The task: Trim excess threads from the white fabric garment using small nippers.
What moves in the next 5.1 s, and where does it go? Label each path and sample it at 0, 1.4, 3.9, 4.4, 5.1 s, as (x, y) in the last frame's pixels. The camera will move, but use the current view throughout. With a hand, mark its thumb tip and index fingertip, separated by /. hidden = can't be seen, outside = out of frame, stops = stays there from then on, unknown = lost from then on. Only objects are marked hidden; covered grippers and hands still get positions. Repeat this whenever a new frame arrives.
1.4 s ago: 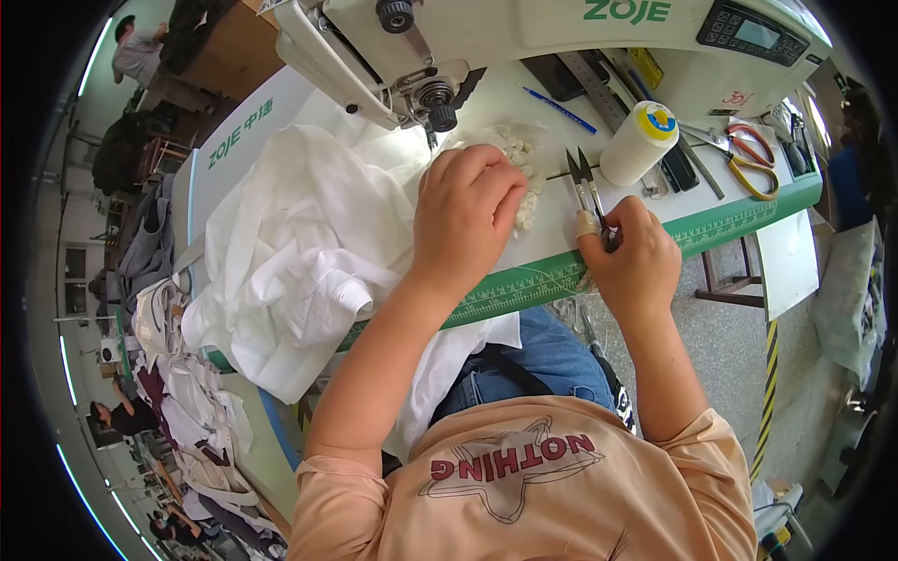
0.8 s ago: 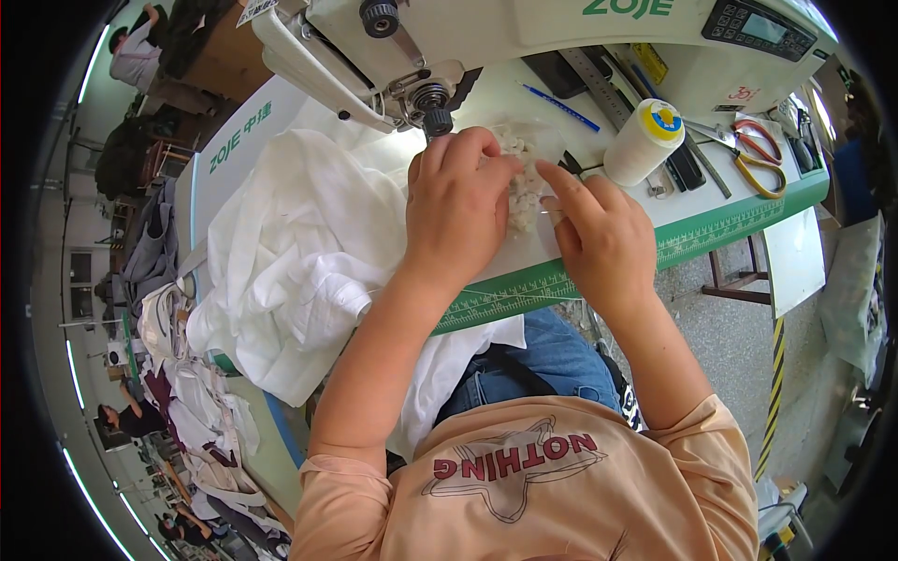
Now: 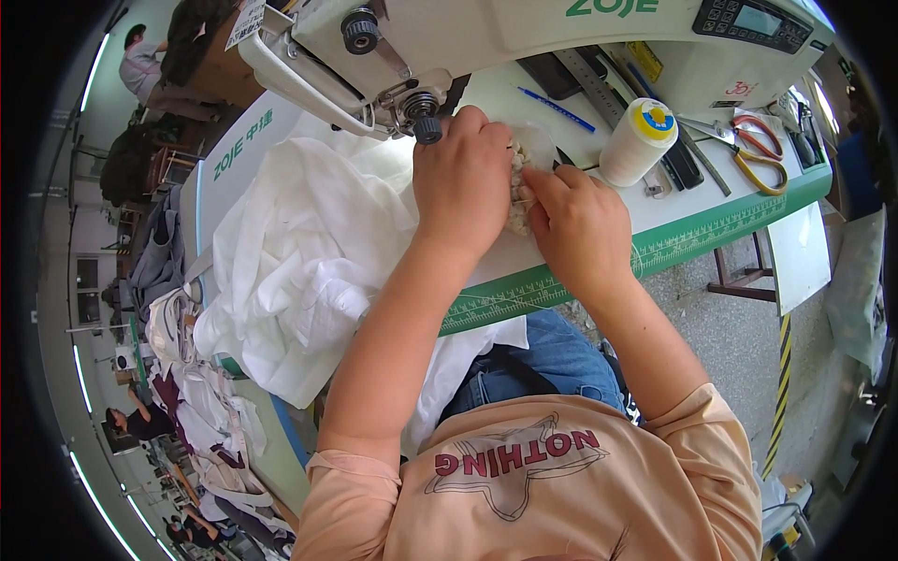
white fabric garment: (312, 261) (312, 261) (306, 290) stops
small white button: hidden (401, 356) (358, 335) (372, 340) (365, 340)
sewing needle with white thread: hidden (430, 347) hidden (367, 348) (363, 345)
left hand: (503, 151)/(503, 140) (411, 365)/(388, 347) (352, 350)/(348, 337) (363, 360)/(344, 320) (360, 362)/(341, 323)
right hand: (537, 201)/(531, 180) (442, 348)/(437, 343) unknown

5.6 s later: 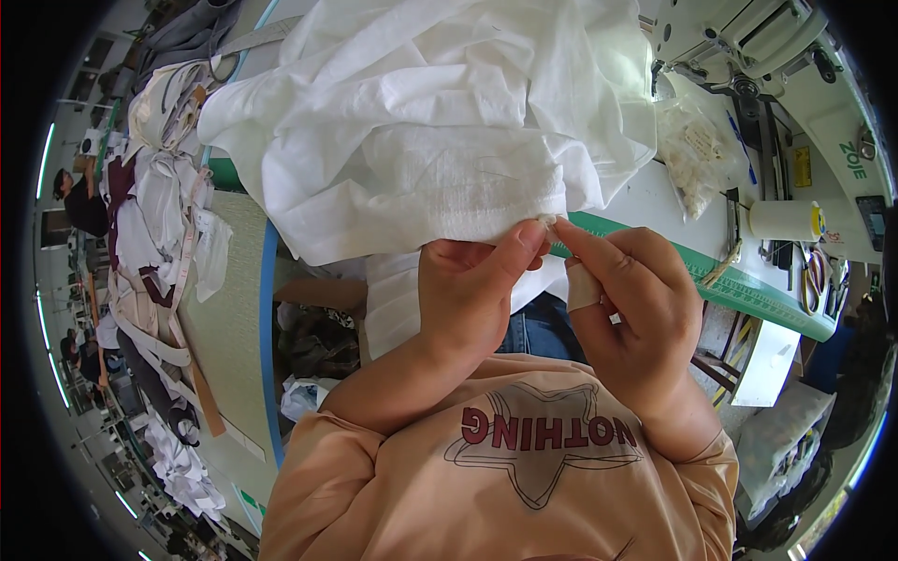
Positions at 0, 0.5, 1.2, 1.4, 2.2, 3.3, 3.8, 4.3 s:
white fabric garment: (442, 119) (443, 125) (439, 127) (438, 127) (441, 129) (427, 126) (410, 134) (432, 122)
small white button: (547, 220) (549, 227) (543, 241) (544, 242) (565, 244) (532, 247) (554, 252) (543, 230)
sewing needle with white thread: (554, 227) (554, 233) (551, 248) (551, 249) (566, 251) hidden hidden hidden
left hand: (528, 229)/(520, 191) (533, 238)/(523, 189) (521, 247)/(511, 188) (522, 249)/(507, 185) (536, 250)/(523, 183) (515, 238)/(523, 200) (505, 274)/(498, 218) (519, 244)/(514, 184)
right hand: (586, 272)/(569, 228) (584, 266)/(568, 233) (573, 263)/(563, 242) stops

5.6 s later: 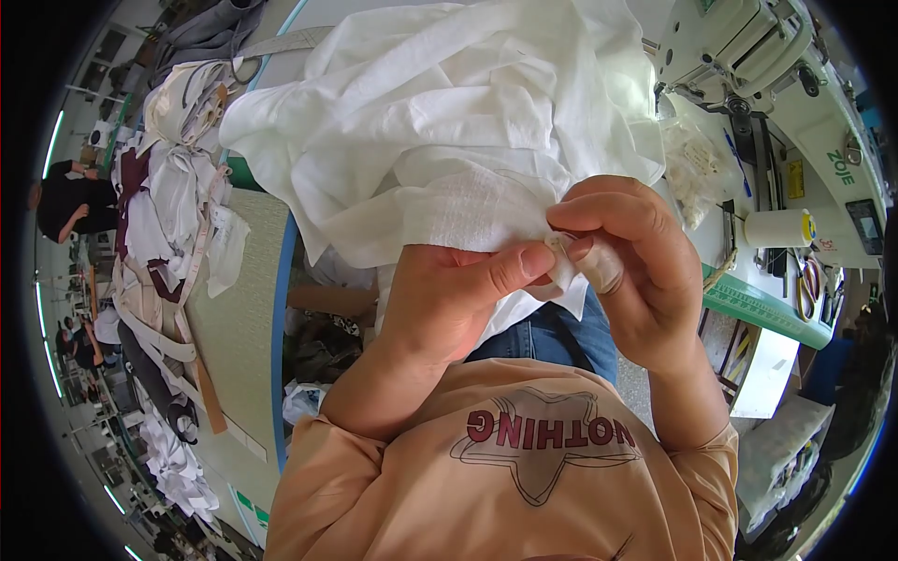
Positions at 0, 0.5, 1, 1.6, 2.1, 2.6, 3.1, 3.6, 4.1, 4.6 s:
white fabric garment: (452, 137) (451, 137) (480, 128) (478, 133) (477, 132) (475, 132) (468, 130) (461, 133) (456, 133) (453, 135)
small white button: (556, 243) (551, 216) (566, 213) (563, 233) (563, 237) (559, 233) hidden hidden hidden hidden
sewing needle with white thread: (564, 236) (748, 298) (823, 333) (570, 255) (567, 250) (559, 246) (553, 254) (559, 267) (568, 274) (571, 281)
left hand: (538, 258)/(540, 189) (554, 231)/(545, 190) (558, 229)/(545, 186) (555, 241)/(535, 196) (549, 251)/(531, 194) (548, 252)/(528, 198) (538, 235)/(534, 192) (540, 231)/(535, 192) (546, 237)/(542, 201) (549, 240)/(543, 199)

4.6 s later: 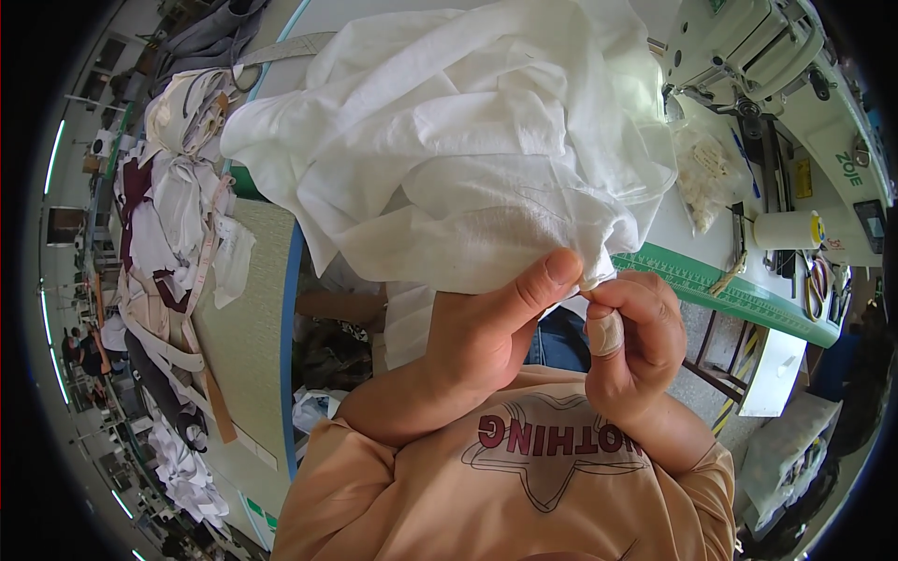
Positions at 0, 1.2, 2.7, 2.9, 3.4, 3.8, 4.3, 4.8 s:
white fabric garment: (463, 146) (469, 148) (426, 153) (494, 147) (484, 152) (487, 151) (490, 153) (496, 149)
small white button: hidden hidden (502, 235) (587, 280) (562, 258) (550, 265) (559, 276) (566, 276)
sewing needle with white thread: (585, 293) (596, 301) hidden hidden (858, 337) (564, 263) (599, 277) (619, 272)
left hand: (564, 254)/(557, 211) (573, 268)/(562, 211) (471, 239)/(483, 182) (558, 263)/(552, 193) (550, 275)/(533, 208) (534, 280)/(516, 202) (546, 290)/(523, 216) (556, 289)/(532, 215)

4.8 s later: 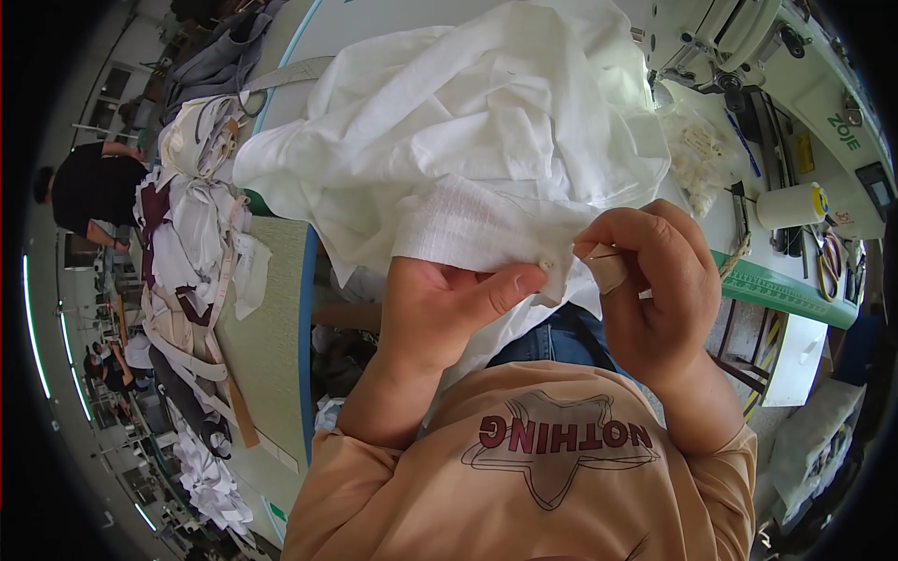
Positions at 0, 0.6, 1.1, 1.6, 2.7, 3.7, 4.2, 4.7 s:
small white button: (547, 265) (527, 274) (526, 281) (529, 291) (535, 303) (518, 269) (510, 255) (501, 262)
sewing needle with white thread: (598, 257) (547, 293) (549, 295) (549, 304) (552, 305) (552, 268) hidden hidden
left hand: (536, 278)/(512, 210) (522, 273)/(517, 207) (525, 280)/(522, 210) (520, 289)/(507, 203) (526, 297)/(518, 223) (545, 276)/(541, 232) (502, 253)/(494, 207) (494, 257)/(487, 198)
right hand: (596, 239)/(598, 232) (578, 314)/(572, 300) (575, 322)/(562, 303) (583, 331)/(562, 303) (578, 316)/(564, 302) (585, 272)/(579, 255) unknown

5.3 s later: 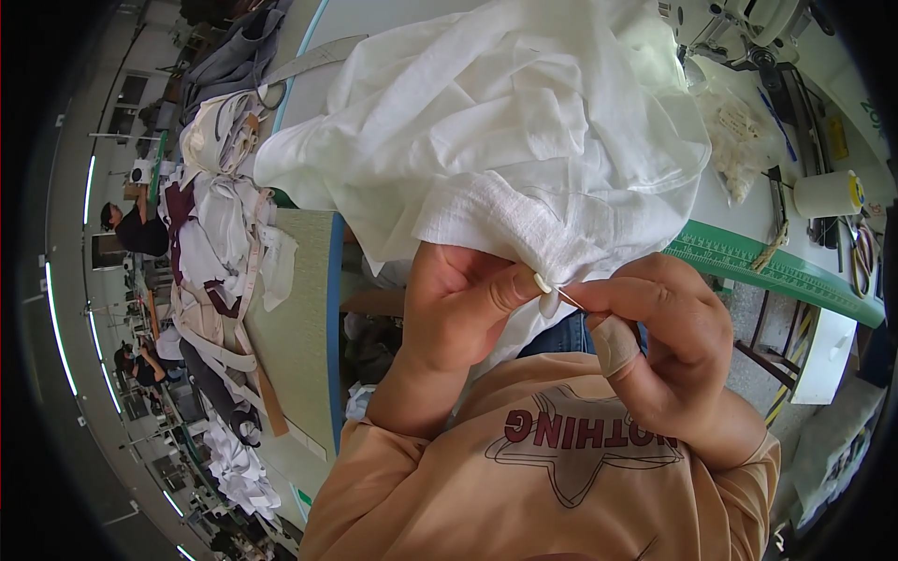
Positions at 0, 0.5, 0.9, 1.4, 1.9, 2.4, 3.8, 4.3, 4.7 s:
white fabric garment: (498, 143) (497, 144) (496, 141) (504, 132) (494, 119) (487, 123) (470, 138) (496, 144) (513, 149)
small white button: (542, 283) (547, 285) (556, 291) (590, 277) (562, 258) (535, 241) (522, 226) (553, 250) (572, 264)
sewing needle with white thread: (570, 299) (569, 294) (578, 295) (597, 278) (641, 293) (582, 273) hidden hidden hidden
left hand: (534, 279)/(532, 204) (535, 282)/(534, 210) (548, 286)/(549, 215) (571, 276)/(570, 218) (573, 240)/(565, 196) (532, 235)/(522, 192) (508, 213)/(499, 171) (522, 295)/(501, 267) (555, 251)/(559, 237)
right hand: (606, 326)/(580, 296) (613, 320)/(587, 294) (605, 303)/(592, 289) (586, 294)/(612, 258) (672, 265)/(683, 241) (598, 290)/(603, 249) unknown

